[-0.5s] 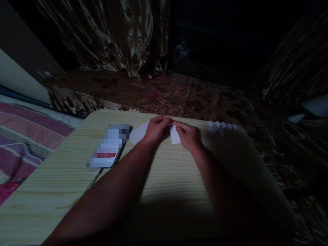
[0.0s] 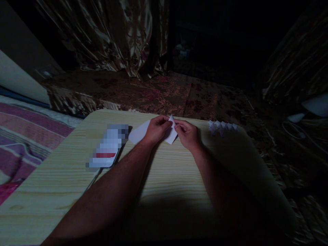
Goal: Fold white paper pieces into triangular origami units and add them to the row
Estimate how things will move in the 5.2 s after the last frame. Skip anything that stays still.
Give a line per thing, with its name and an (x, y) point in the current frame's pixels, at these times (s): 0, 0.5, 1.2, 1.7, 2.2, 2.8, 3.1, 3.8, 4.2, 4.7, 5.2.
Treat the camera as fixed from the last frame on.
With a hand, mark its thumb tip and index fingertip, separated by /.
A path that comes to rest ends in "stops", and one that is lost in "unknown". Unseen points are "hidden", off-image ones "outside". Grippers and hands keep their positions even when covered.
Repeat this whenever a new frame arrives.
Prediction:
left hand: (173, 123)/(172, 122) (176, 123)/(174, 123) (176, 124)/(174, 118) (176, 126)/(175, 120) (177, 127)/(176, 122) stops
right hand: (176, 127)/(174, 121) (173, 129)/(176, 120) (176, 127)/(176, 121) (175, 128)/(177, 121) (176, 125)/(177, 126) (177, 125)/(178, 127) (177, 125)/(178, 127) (176, 126)/(178, 127) (177, 125)/(180, 128) stops

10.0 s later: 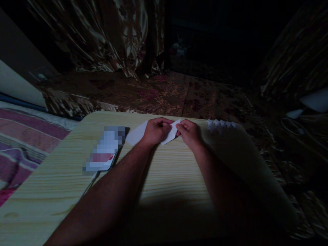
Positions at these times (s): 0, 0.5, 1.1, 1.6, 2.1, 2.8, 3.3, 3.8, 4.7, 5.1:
folded white paper piece: (172, 133) (171, 131) (170, 130) (170, 129) (168, 128) (168, 127) (167, 132) (165, 134) (166, 134) (170, 139)
left hand: (173, 126)/(173, 123) (172, 125)/(172, 122) (171, 124)/(170, 121) (170, 123)/(169, 120) (168, 121)/(167, 118) (169, 122)/(167, 118) (172, 127)/(171, 123) (172, 128)/(171, 126) (168, 123)/(167, 123) (173, 127)/(170, 128)
right hand: (176, 124)/(178, 128) (176, 124)/(177, 128) (173, 127)/(175, 131) (172, 128)/(174, 131) (172, 127)/(174, 134) (173, 127)/(173, 133) (172, 130)/(172, 136) (172, 132)/(173, 138) (172, 133)/(174, 138) (175, 131)/(175, 134)

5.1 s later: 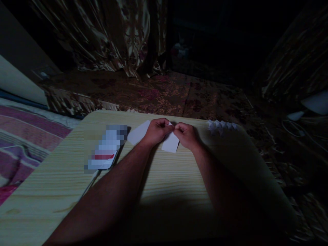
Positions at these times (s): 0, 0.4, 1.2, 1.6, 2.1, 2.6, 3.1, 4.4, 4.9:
folded white paper piece: (171, 139) (170, 136) (170, 134) (167, 137) (171, 130) (173, 131) (171, 134) stops
left hand: (174, 127)/(171, 128) (170, 123)/(167, 125) (174, 128)/(173, 126) (170, 124)/(169, 124) (169, 121)/(168, 121) (173, 127)/(174, 123) (172, 128)/(174, 121) (174, 125)/(173, 122) (175, 127)/(176, 120)
right hand: (176, 130)/(176, 134) (176, 131)/(176, 134) (175, 129)/(175, 130) (174, 132)/(174, 134) (177, 129)/(179, 130) (176, 127)/(178, 128) (177, 127)/(176, 125) (181, 122)/(180, 125) (176, 127)/(177, 128)

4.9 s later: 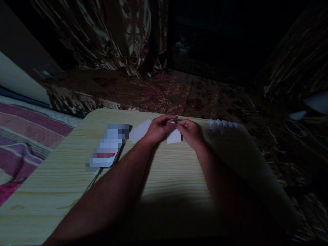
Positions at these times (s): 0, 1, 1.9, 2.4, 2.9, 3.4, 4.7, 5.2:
left hand: (176, 126)/(177, 119) (175, 125)/(173, 122) (174, 124)/(173, 122) (174, 124)/(173, 122) (175, 126)/(174, 124) (175, 125)/(174, 123) (176, 127)/(174, 124) (176, 125)/(173, 125)

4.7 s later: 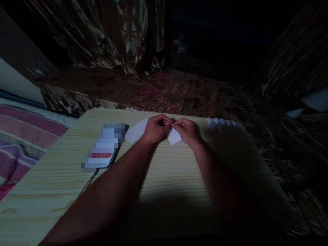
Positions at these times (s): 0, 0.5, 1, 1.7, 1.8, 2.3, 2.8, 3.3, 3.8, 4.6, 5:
folded white paper piece: (174, 135) (175, 132) (175, 132) (177, 133) (177, 134) (178, 132) (179, 131) (180, 129) (171, 124) (169, 127) (169, 128)
left hand: (173, 126)/(172, 123) (173, 124)/(170, 124) (172, 123)/(170, 125) (174, 122)/(171, 126) (174, 123)/(171, 126) (174, 123)/(170, 128) (174, 123)/(170, 130) (176, 125)/(172, 128) (169, 120)/(166, 122) (171, 121)/(168, 125) (171, 121)/(168, 125)
right hand: (174, 125)/(174, 126) (176, 124)/(176, 125) (176, 124)/(177, 125) (178, 124)/(180, 125) (178, 124)/(180, 125) (179, 123)/(181, 124) (180, 122)/(181, 123) (182, 121)/(183, 122) (177, 123)/(178, 124) (177, 122)/(177, 126) (176, 125)/(176, 126)

